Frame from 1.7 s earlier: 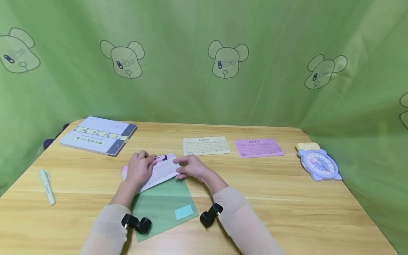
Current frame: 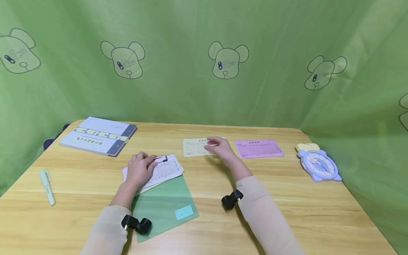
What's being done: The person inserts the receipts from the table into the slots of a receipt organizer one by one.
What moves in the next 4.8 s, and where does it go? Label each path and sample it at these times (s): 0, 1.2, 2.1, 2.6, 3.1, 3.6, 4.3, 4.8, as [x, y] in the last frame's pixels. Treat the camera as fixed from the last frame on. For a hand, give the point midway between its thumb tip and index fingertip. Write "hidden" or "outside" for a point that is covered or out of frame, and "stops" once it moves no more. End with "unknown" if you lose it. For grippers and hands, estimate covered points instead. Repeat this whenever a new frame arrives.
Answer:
pale yellow receipt: [203, 147] [205, 147] [204, 151] [203, 150] [204, 149] [205, 147] [196, 144] [187, 163]
right hand: [216, 143] [232, 143] [230, 147] [231, 145] [236, 148] [237, 142] [229, 145] [221, 156]

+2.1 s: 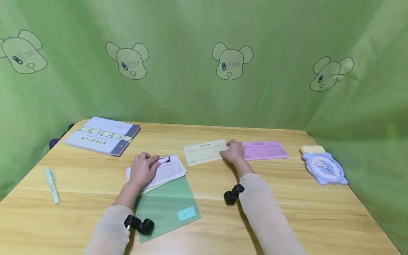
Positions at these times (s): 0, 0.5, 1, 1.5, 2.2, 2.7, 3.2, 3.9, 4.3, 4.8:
pale yellow receipt: [207, 152] [206, 151] [207, 151] [208, 148] [199, 145] [190, 164] [181, 179] [161, 180] [159, 178] [157, 177]
right hand: [233, 148] [234, 146] [239, 149] [240, 144] [233, 146] [224, 157] [214, 166] [193, 171] stops

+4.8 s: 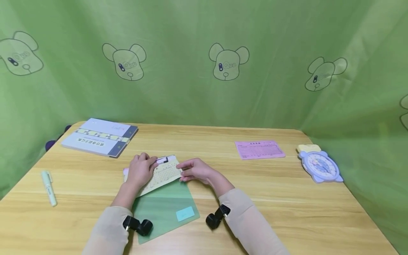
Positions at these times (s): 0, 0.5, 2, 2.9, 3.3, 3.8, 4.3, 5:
right hand: [189, 170] [189, 168] [198, 162] [265, 129] [280, 129] [283, 137] [284, 145] [284, 149]

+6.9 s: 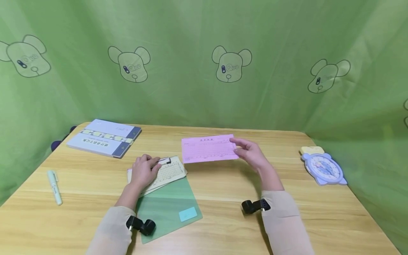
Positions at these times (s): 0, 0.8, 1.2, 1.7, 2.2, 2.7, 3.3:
pink receipt: [210, 149] [177, 182] [163, 182] [161, 180] [159, 180] [158, 179] [158, 176]
right hand: [241, 145] [208, 167] [197, 171] [193, 172] [192, 171] [191, 169] [190, 167]

